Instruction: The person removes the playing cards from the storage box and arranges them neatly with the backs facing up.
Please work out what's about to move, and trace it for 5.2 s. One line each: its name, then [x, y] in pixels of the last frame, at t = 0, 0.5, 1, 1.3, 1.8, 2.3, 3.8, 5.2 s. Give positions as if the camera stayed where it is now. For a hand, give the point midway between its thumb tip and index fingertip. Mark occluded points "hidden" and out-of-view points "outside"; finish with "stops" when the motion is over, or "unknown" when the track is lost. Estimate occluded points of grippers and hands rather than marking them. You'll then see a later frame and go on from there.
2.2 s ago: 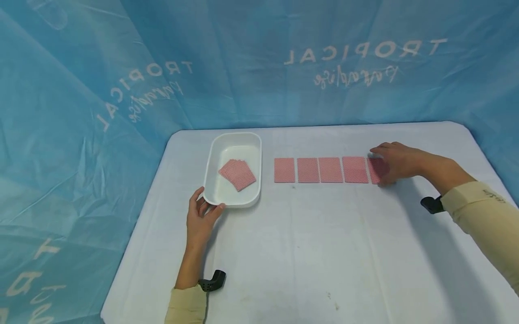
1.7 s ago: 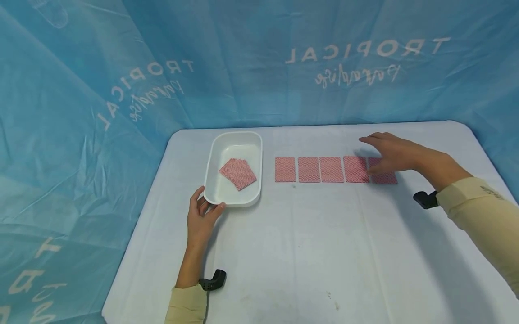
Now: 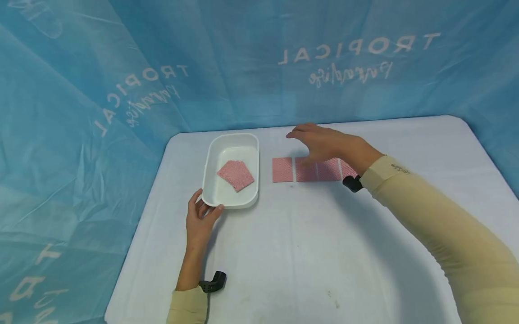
red-backed playing card: [240, 177] [240, 177] [240, 177] [240, 177] [240, 177] [239, 177] [237, 176] [234, 169]
right hand: [293, 150] [274, 155] [254, 164] [245, 168] [241, 173] [241, 177] [236, 178] [232, 172]

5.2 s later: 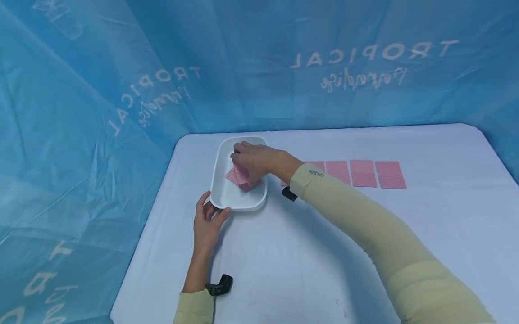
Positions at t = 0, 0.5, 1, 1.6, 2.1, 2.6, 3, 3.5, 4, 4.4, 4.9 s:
red-backed playing card: [243, 171] [253, 165] [269, 162] [289, 160] [310, 160] [330, 161] [344, 162] [363, 163] [385, 166] [400, 168] [414, 172]
right hand: [241, 174] [252, 168] [269, 166] [286, 163] [307, 162] [327, 163] [341, 165] [360, 167] [381, 170] [396, 173] [412, 176]

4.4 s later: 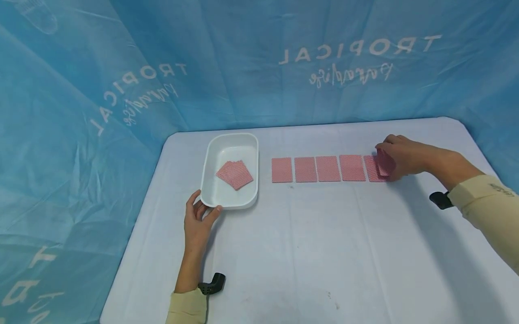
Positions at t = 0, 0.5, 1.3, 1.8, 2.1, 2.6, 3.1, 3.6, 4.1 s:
red-backed playing card: [387, 163] [400, 166] [404, 168] stops
right hand: [383, 167] [399, 170] [402, 172] [387, 163] [367, 158] [331, 157] [308, 160] [297, 162] [283, 162]

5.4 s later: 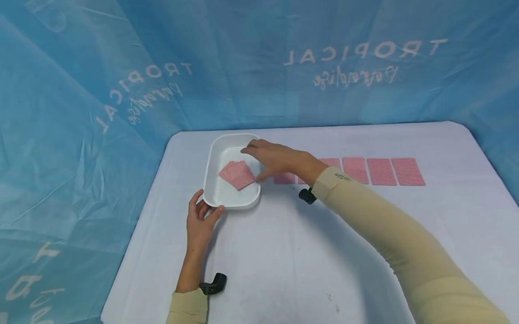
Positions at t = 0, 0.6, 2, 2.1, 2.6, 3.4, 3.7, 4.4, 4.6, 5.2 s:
red-backed playing card: [241, 176] [241, 176] [239, 178] [239, 178] [238, 176] [238, 174] [240, 173] [253, 170] [256, 170] [268, 173]
right hand: [249, 167] [242, 174] [237, 180] [237, 181] [239, 180] [238, 178] [241, 176] [253, 174] [255, 175] [267, 177]

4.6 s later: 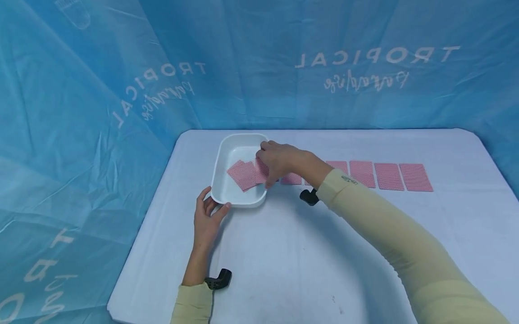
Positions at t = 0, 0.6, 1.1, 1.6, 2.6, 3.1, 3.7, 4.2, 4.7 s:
red-backed playing card: [264, 169] [276, 173] [283, 181] [287, 195] [290, 200] [291, 201] stops
right hand: [263, 174] [275, 176] [282, 185] [285, 199] [289, 204] [288, 202] [274, 181] [261, 175] [254, 176]

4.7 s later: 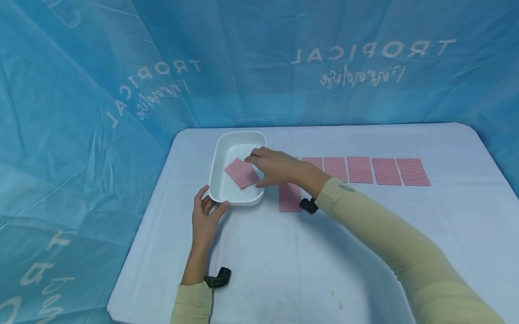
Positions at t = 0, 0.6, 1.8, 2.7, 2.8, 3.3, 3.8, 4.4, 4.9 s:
red-backed playing card: [245, 175] [245, 175] [245, 176] [245, 175] [245, 174] [243, 171] [244, 168] [258, 159] [266, 164]
right hand: [251, 174] [246, 175] [245, 177] [245, 178] [245, 178] [243, 176] [247, 170] [258, 162] [267, 166]

